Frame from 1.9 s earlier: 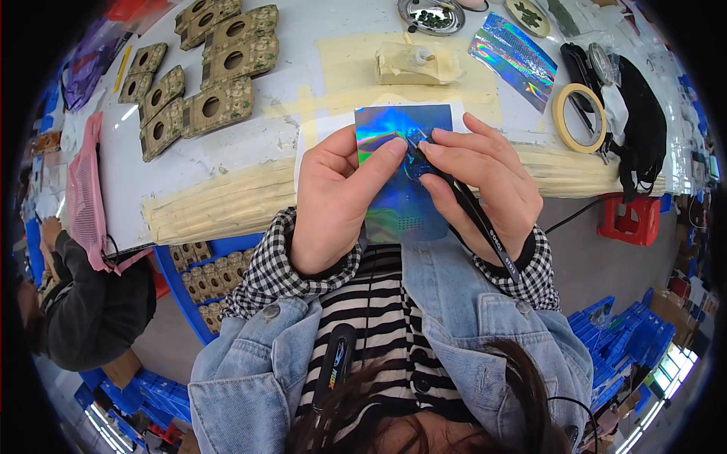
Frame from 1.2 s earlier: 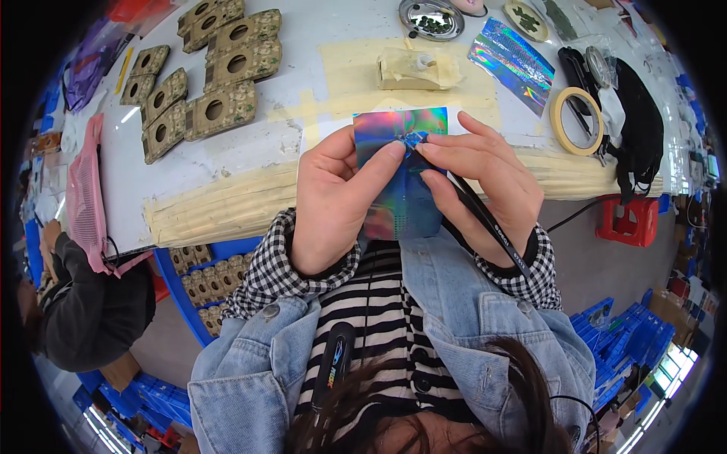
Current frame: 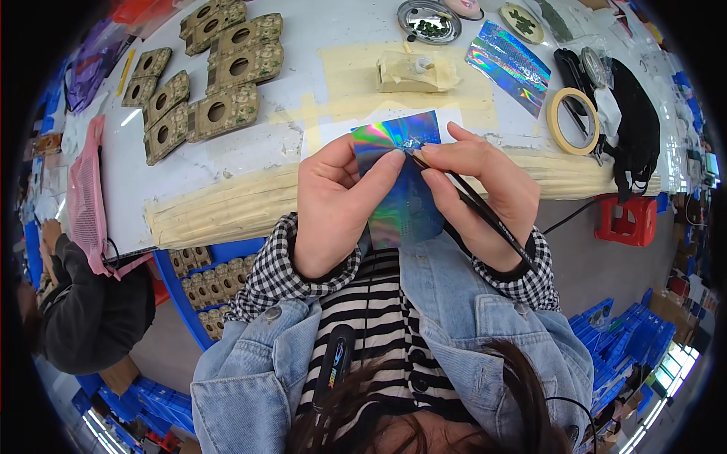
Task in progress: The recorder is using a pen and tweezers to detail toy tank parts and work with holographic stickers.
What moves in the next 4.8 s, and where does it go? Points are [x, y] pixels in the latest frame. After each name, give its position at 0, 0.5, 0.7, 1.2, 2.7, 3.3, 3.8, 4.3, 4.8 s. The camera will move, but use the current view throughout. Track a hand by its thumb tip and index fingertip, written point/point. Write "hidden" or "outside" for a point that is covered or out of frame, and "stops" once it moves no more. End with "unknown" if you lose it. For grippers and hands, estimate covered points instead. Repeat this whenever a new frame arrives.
holographic sticker sheet: [401, 182] [403, 179] [349, 148] [336, 143] [407, 182] [406, 184] stops
black tweezers: [476, 203] [549, 206] [542, 206] [517, 207] [478, 202] [481, 207] [483, 207] [485, 206] [476, 216]
left hand: [396, 161]/[400, 135] [381, 190]/[386, 170] [354, 206]/[379, 188] [345, 197]/[367, 183] [397, 145]/[405, 129] [398, 153]/[404, 137] [398, 157]/[403, 140] [399, 160]/[405, 141] [396, 154]/[403, 139]
right hand: [431, 175]/[431, 156] [525, 200]/[534, 161] [515, 191]/[521, 157] [478, 190]/[484, 161] [433, 174]/[436, 152] [437, 175]/[436, 150] [438, 173]/[435, 153] [441, 171]/[437, 153] [432, 172]/[430, 155]

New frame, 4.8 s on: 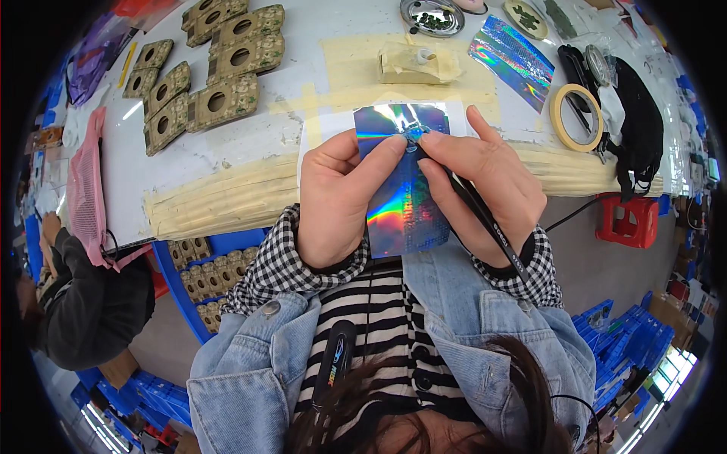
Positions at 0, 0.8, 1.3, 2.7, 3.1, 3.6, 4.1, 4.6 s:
black tweezers: [477, 208] [479, 204] [478, 207] [511, 155] [512, 156] [514, 159] [509, 207] [504, 206]
left hand: [397, 144]/[404, 129] [394, 144]/[402, 129] [398, 149]/[403, 129] [408, 161]/[415, 141] stops
right hand: [434, 162]/[431, 144] [435, 166]/[435, 142] [437, 163]/[433, 141] [463, 153]/[450, 144] [462, 153]/[448, 143] [468, 155]/[452, 144] [445, 196]/[446, 158] [432, 197]/[435, 160]

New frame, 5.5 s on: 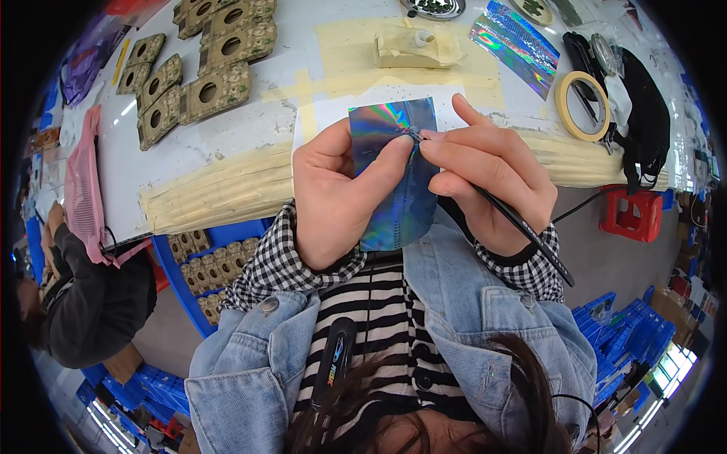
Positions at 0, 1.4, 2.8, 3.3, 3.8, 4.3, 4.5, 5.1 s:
black tweezers: [500, 204] [517, 165] [506, 132] [506, 132] [495, 202] [492, 209] [484, 212] [482, 212]
left hand: [403, 147]/[405, 119] [403, 141]/[404, 117] [400, 141]/[399, 117] [401, 142]/[400, 117] [393, 137]/[400, 117] stops
right hand: [428, 191]/[426, 147] [472, 152]/[449, 128] [503, 118]/[443, 119] [505, 120]/[443, 118] [430, 207]/[425, 142] [436, 211]/[421, 144] [432, 211]/[418, 142] [429, 211]/[416, 144]

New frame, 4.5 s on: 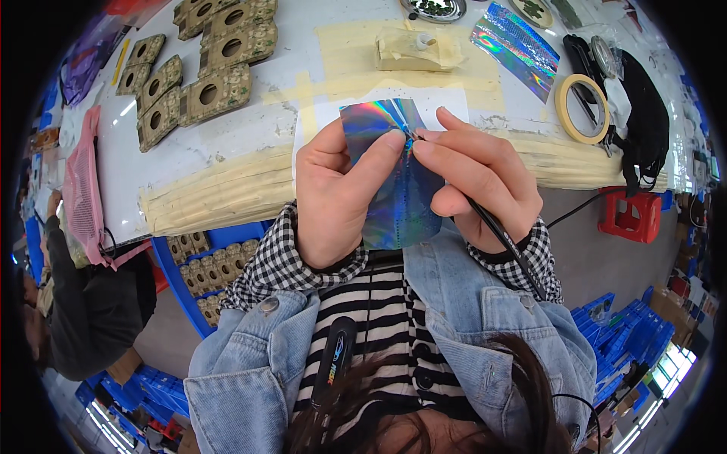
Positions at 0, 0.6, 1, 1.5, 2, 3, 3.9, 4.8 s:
holographic sticker sheet: [398, 177] [398, 176] [398, 176] [404, 179] [418, 95] [325, 102] stops
black tweezers: [485, 216] [483, 216] [486, 211] [519, 135] [546, 122] [450, 200] [452, 203] [456, 202]
left hand: [393, 138]/[397, 117] [393, 137]/[396, 119] [394, 141]/[396, 115] [393, 131]/[411, 121] [393, 179]/[404, 141] [361, 144]/[356, 118] [363, 139]/[347, 110] [364, 141]/[343, 112]
right hand: [434, 214]/[419, 145] [431, 215]/[417, 147] [432, 211]/[418, 147] [485, 113]/[486, 112] [501, 74]/[530, 78] [404, 171]/[397, 145] [407, 168]/[398, 145] [411, 169]/[404, 144]

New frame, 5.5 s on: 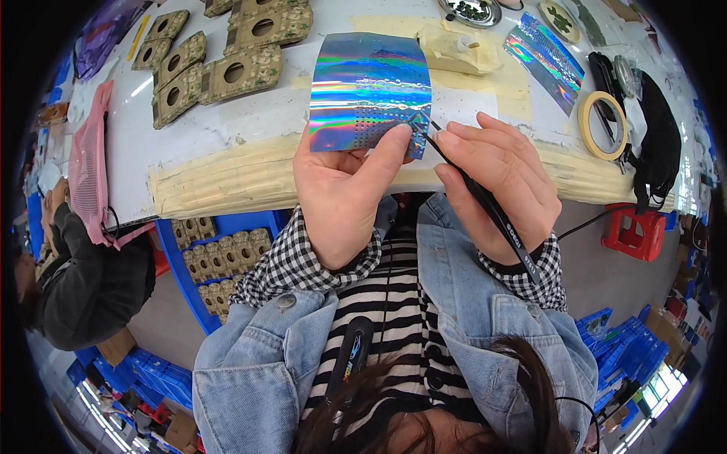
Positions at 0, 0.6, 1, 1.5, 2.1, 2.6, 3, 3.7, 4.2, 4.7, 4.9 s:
holographic sticker sheet: [370, 92] [371, 90] [369, 96] [362, 93] [353, 90] [351, 92] [356, 84] [354, 87] [355, 85] [359, 87] [358, 104]
black tweezers: [488, 201] [496, 193] [490, 201] [487, 197] [486, 199] [487, 196] [492, 195] [480, 207] [466, 207] [460, 217] [453, 222]
right hand: [442, 164]/[444, 140] [453, 154]/[451, 134] [444, 155]/[440, 134] [436, 155]/[435, 134] [435, 154]/[433, 133] [436, 152]/[432, 133] [437, 155]/[436, 134] [431, 159]/[428, 139] [436, 160]/[423, 144] [414, 170]/[415, 134] [410, 183]/[409, 142]

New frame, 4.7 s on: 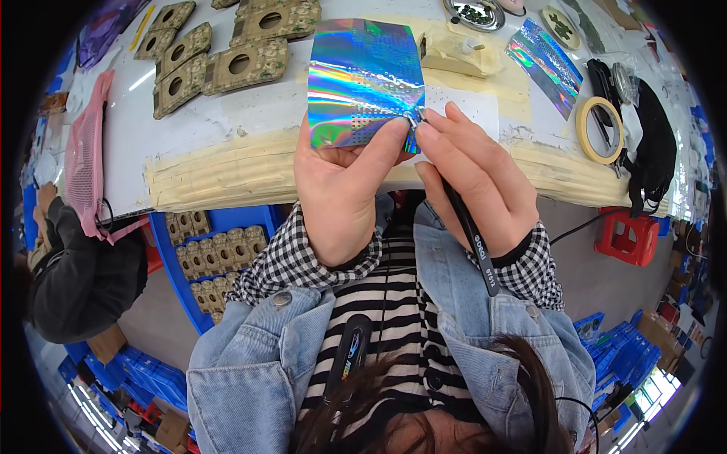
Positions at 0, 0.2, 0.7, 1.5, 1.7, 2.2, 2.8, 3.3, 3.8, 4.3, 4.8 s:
holographic sticker sheet: [366, 83] [365, 99] [363, 95] [346, 94] [345, 92] [343, 93] [345, 91] [319, 72] [324, 67] stops
black tweezers: [463, 212] [455, 218] [478, 220] [502, 221] [502, 219] [524, 194] [522, 205] [551, 174] [537, 185] [516, 208] [515, 209]
left hand: [398, 128]/[378, 97] [394, 125]/[372, 93] [392, 125]/[370, 97] [368, 117]/[353, 88] [366, 118]/[353, 90] [362, 117]/[351, 87] [364, 115]/[347, 86] [332, 103]/[316, 76] [339, 97]/[319, 72] [343, 95]/[326, 67] [349, 93]/[326, 64]

